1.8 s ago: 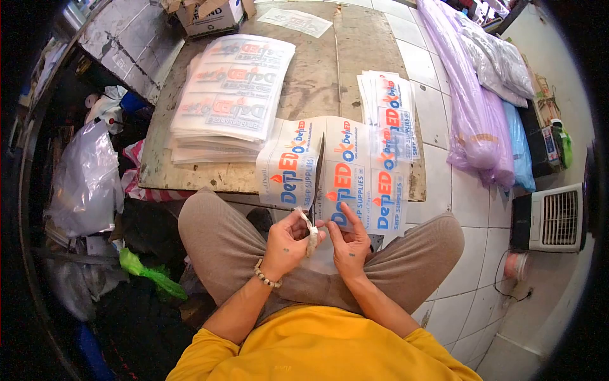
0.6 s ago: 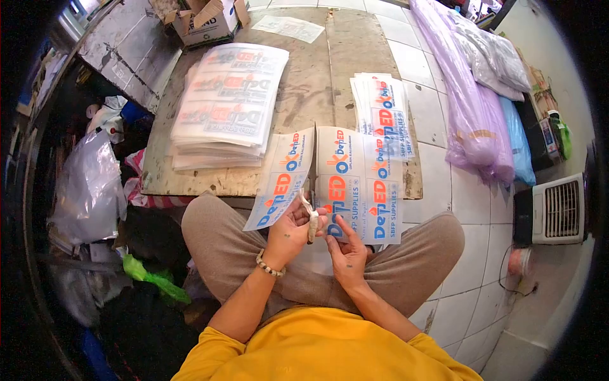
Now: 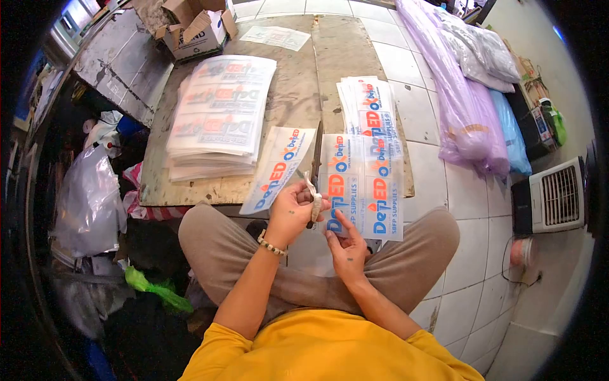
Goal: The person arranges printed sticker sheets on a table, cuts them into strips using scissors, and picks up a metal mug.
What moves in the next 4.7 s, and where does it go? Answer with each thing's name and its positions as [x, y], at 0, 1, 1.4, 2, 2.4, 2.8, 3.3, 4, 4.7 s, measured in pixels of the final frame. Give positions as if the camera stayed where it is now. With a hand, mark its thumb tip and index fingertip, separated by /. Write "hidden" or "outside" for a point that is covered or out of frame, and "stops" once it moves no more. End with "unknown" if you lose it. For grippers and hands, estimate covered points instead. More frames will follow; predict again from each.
scissors with cloth-wrapped handle: [316, 177] [307, 255] [330, 240] [330, 236] [329, 237] [329, 234] [331, 233] [332, 224] [334, 216]
printed DepEd sticker sheet: [362, 186] [347, 167] [350, 170] [348, 170] [349, 171] [347, 176] [347, 175] [341, 177] [340, 179]
left hand: [327, 202]/[320, 189] [297, 306]/[295, 265] [335, 287]/[325, 247] [334, 284]/[324, 245] [333, 282]/[326, 250] [333, 277]/[324, 245] [335, 275]/[325, 241] [338, 264]/[324, 232] [342, 252]/[336, 234]
right hand: [328, 234]/[336, 213] [348, 203]/[357, 184] [346, 207]/[359, 189] [343, 210]/[356, 192] [344, 210]/[355, 193] [338, 217]/[350, 199] [341, 218]/[353, 200] [347, 220]/[357, 205] [346, 225]/[355, 210]

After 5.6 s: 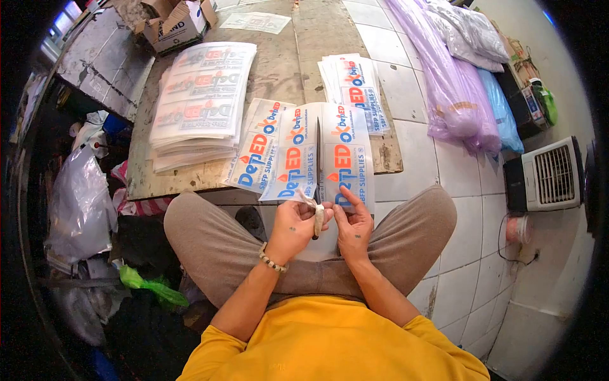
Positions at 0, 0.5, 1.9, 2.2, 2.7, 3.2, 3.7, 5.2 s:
scissors with cloth-wrapped handle: [318, 181] [316, 166] [298, 207] [204, 179] [141, 164] [147, 163] [148, 162] [161, 122]
printed DepEd sticker sheet: [325, 154] [342, 154] [356, 94] [354, 93] [354, 94] [354, 94] [354, 94] hidden
DepEd sticker strip: [255, 145] [255, 145] [255, 145] [255, 145] [255, 145] [255, 145] [271, 122] hidden
DepEd sticker strip: hidden [277, 152] [277, 152] [277, 152] [277, 152] [269, 147] [283, 115] [355, 92]
left hand: [329, 213]/[325, 202] [329, 192]/[322, 180] [297, 246]/[292, 211] [217, 219]/[200, 191] [150, 186]/[142, 177] [158, 184]/[150, 180] [156, 184]/[147, 177] [184, 155]/[163, 141]
right hand: [336, 205]/[343, 186] [335, 208]/[341, 187] [354, 120]/[361, 108] [350, 124]/[362, 111] [286, 192]/[295, 162] [265, 178]/[271, 162] [303, 143]/[299, 125] [211, 146]/[208, 115]

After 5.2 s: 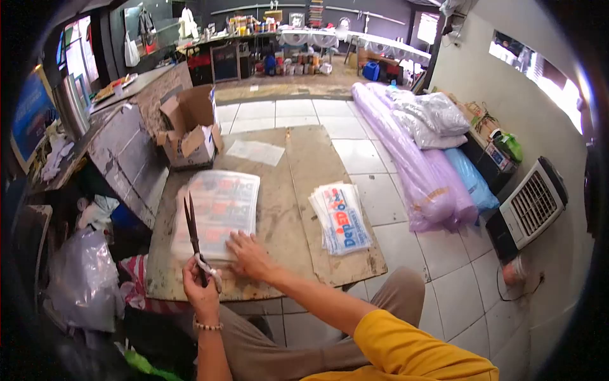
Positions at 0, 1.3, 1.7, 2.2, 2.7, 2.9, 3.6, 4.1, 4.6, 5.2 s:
scissors with cloth-wrapped handle: [195, 243] [173, 254] [206, 248] [287, 338] [297, 340] [297, 326] [308, 311] [306, 312] stops
printed DepEd sticker sheet: [219, 211] [303, 226] [322, 262] [323, 262] [320, 257] [318, 252] [320, 257] stops
left hand: [215, 272]/[197, 258] [198, 276]/[176, 265] [225, 281]/[202, 261] [293, 368]/[284, 340] [300, 375]/[293, 349] [308, 359]/[295, 334] [324, 341]/[306, 319] [322, 341]/[304, 320] [320, 342]/[302, 324] [318, 344]/[301, 324]
right hand: [232, 265]/[229, 240] [364, 233]/[367, 231] [377, 269]/[386, 261] [334, 298]/[343, 281] [320, 284]/[325, 271] [315, 278]/[322, 264] [313, 286]/[326, 268] [311, 289]/[324, 271] [311, 289]/[323, 272] [317, 288]/[326, 274]

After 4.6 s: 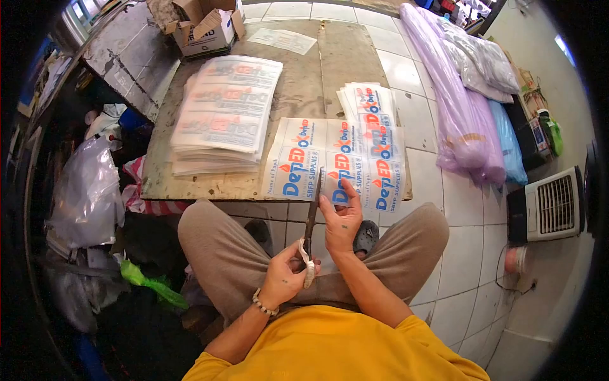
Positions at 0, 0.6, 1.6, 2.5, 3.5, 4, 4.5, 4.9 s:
scissors with cloth-wrapped handle: [309, 229] [308, 229] [306, 219] [310, 202] [311, 184] [317, 175] [293, 197] [272, 189]
printed DepEd sticker sheet: [337, 162] [336, 164] [329, 174] [331, 175] [339, 176] [360, 180] [360, 168] [355, 150]
left hand: [319, 268]/[304, 239] [316, 270]/[302, 240] [315, 253]/[308, 241] [318, 235]/[313, 228] [322, 202]/[315, 194] [328, 196]/[322, 189] [286, 239]/[287, 214] [267, 227]/[271, 210]
right hand: [323, 198]/[341, 180] [330, 198]/[343, 183] [326, 212]/[340, 193] [327, 218]/[340, 198] [328, 220]/[340, 199] [331, 219]/[344, 200] [351, 201]/[361, 184] [336, 187]/[357, 162]

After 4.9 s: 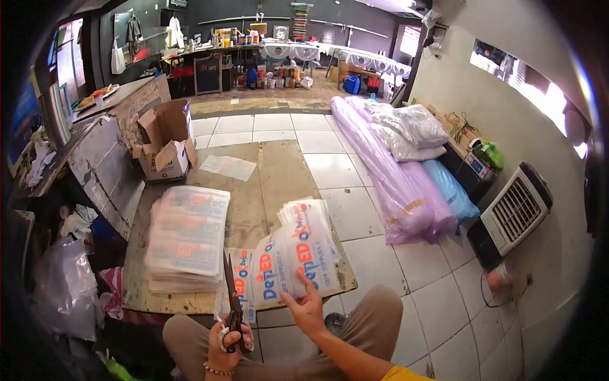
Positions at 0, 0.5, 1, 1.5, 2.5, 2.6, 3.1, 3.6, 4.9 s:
scissors with cloth-wrapped handle: [233, 303] [249, 307] [259, 309] [266, 322] [282, 322] [281, 322] [280, 322] [275, 316] [272, 303]
printed DepEd sticker sheet: [293, 264] [276, 271] [271, 268] [283, 267] [281, 271] [281, 271] [280, 272] [273, 276] [276, 278]
left hand: [234, 331]/[236, 319] [255, 338]/[253, 320] [263, 343]/[258, 321] [270, 360]/[266, 333] [297, 355]/[279, 333] [297, 355]/[279, 333] [296, 355]/[277, 334] [290, 348]/[272, 328] [287, 325]/[281, 318]
right hand: [283, 294]/[297, 272] [285, 303]/[287, 286] [286, 301]/[289, 286] [293, 295]/[297, 280] [285, 299]/[295, 280] [285, 299]/[294, 280] [285, 300]/[295, 282] [280, 305]/[289, 287] [286, 315]/[290, 296]

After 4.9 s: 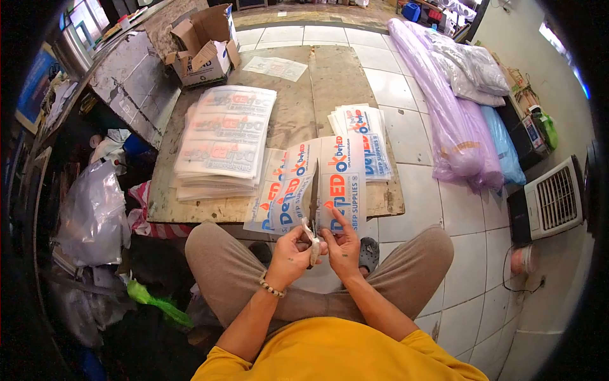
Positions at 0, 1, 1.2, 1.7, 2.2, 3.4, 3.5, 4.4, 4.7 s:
scissors with cloth-wrapped handle: [313, 214] [314, 191] [314, 193] [311, 224] [191, 189] [170, 197] stops
printed DepEd sticker sheet: [322, 186] [340, 189] [342, 195] [364, 152] [362, 146] stops
DepEd sticker strip: hidden [283, 173] [283, 173] [283, 173] [283, 173] [278, 156] [279, 156] [273, 175] [281, 186]
left hand: [325, 244]/[319, 235] [327, 208]/[321, 204] [326, 212]/[321, 209] [313, 257]/[309, 240] [201, 215]/[189, 198] [259, 229]/[262, 215] [261, 227]/[263, 218] [267, 214]/[263, 208] [269, 215]/[262, 212]
right hand: [325, 232]/[333, 209] [325, 236]/[334, 213] [329, 237]/[336, 215] [356, 179]/[364, 166] [361, 163]/[375, 156] [282, 197]/[293, 171] [283, 199]/[293, 173] [272, 212]/[277, 208] [293, 211]/[292, 199]

